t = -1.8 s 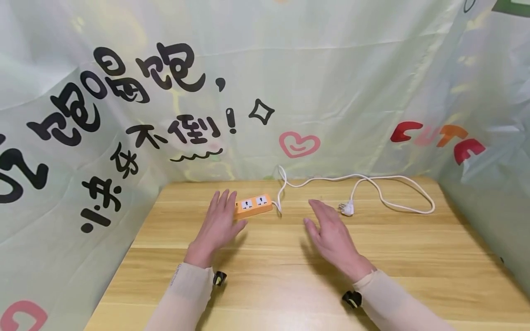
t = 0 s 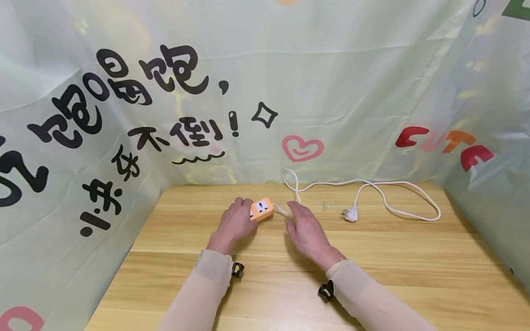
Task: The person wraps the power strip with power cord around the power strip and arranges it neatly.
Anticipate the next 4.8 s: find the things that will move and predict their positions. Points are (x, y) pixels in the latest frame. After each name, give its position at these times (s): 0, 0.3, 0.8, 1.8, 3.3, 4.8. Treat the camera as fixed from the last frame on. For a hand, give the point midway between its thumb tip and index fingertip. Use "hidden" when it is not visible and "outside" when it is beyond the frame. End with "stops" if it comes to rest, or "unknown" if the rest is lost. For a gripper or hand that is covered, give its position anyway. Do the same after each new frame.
orange power strip with white cord: (253, 212) (254, 208) (259, 218) (263, 226) (274, 242) (266, 235)
left hand: (258, 213) (258, 209) (265, 215) (277, 227) (279, 245) (280, 236)
right hand: (292, 212) (298, 204) (307, 201) (320, 208) (322, 204) (290, 228)

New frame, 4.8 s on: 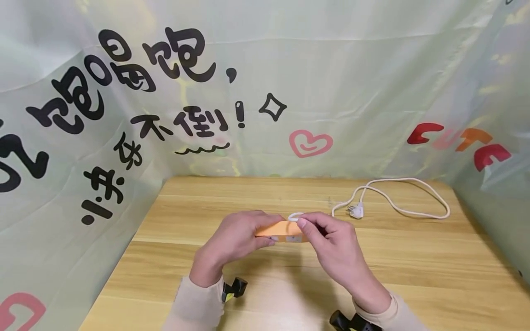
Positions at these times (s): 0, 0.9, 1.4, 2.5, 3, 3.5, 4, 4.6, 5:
orange power strip with white cord: (275, 231) (269, 217) (266, 218) (272, 263) (279, 274) (275, 259) (269, 219) (259, 212) (261, 215)
left hand: (286, 232) (275, 215) (271, 215) (279, 263) (286, 277) (280, 263) (273, 224) (262, 213) (266, 214)
right hand: (298, 224) (294, 240) (298, 239) (304, 251) (310, 252) (302, 242) (295, 237) (290, 239) (305, 234)

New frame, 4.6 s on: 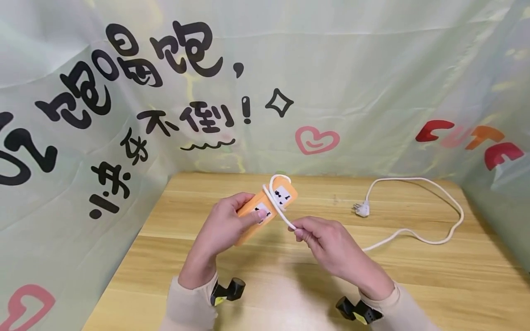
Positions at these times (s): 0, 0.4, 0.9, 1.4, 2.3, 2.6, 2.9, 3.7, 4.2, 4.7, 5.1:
orange power strip with white cord: (266, 209) (268, 211) (263, 197) (275, 223) (289, 265) (289, 262) (286, 256) (273, 212) (272, 209) stops
left hand: (269, 209) (273, 211) (269, 204) (278, 228) (290, 272) (290, 270) (287, 262) (274, 223) (274, 217) (276, 213) (278, 213)
right hand: (298, 236) (312, 231) (310, 224) (322, 224) (319, 225) (314, 225) (311, 225) (302, 235) (301, 236) (300, 231) (308, 230)

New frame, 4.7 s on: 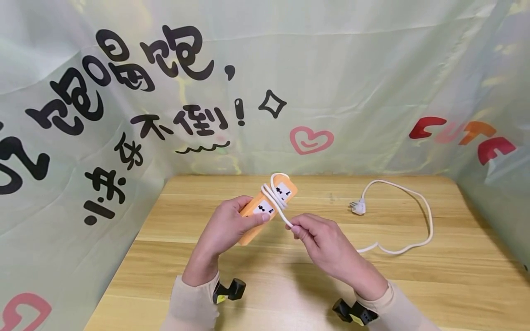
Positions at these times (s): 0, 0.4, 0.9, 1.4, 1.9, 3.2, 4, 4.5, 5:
orange power strip with white cord: (266, 209) (267, 208) (263, 206) (265, 215) (288, 261) (268, 213) (268, 207) (265, 203) (269, 209)
left hand: (271, 214) (273, 214) (270, 212) (270, 221) (289, 266) (272, 223) (274, 216) (268, 208) (275, 222)
right hand: (294, 231) (302, 230) (308, 224) (314, 223) (317, 233) (292, 238) (296, 228) (295, 225) (303, 228)

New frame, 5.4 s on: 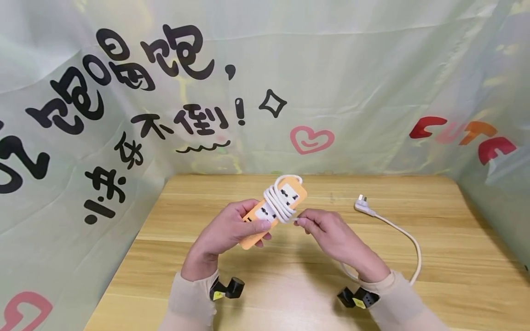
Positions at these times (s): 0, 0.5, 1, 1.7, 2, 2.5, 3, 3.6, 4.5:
orange power strip with white cord: (272, 211) (266, 208) (284, 252) (289, 263) (281, 241) (276, 215) (274, 209) (277, 207) (273, 203)
left hand: (277, 224) (272, 222) (280, 261) (285, 271) (282, 251) (279, 225) (276, 218) (282, 215) (279, 214)
right hand: (303, 226) (304, 231) (310, 237) (306, 234) (299, 228) (298, 229) (296, 233) (299, 229) (305, 227)

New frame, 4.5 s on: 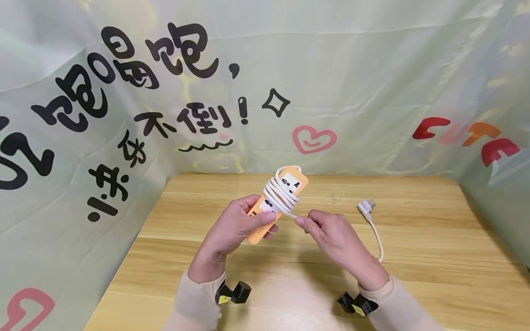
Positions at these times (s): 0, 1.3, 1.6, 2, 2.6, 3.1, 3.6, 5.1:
orange power strip with white cord: (276, 203) (286, 214) (291, 224) (299, 255) (297, 267) (292, 257) (283, 229) (275, 203)
left hand: (282, 214) (289, 225) (293, 236) (294, 265) (292, 275) (288, 265) (281, 240) (277, 214)
right hand: (308, 227) (319, 220) (323, 218) (315, 225) (311, 229) (306, 233) (302, 234) (299, 231)

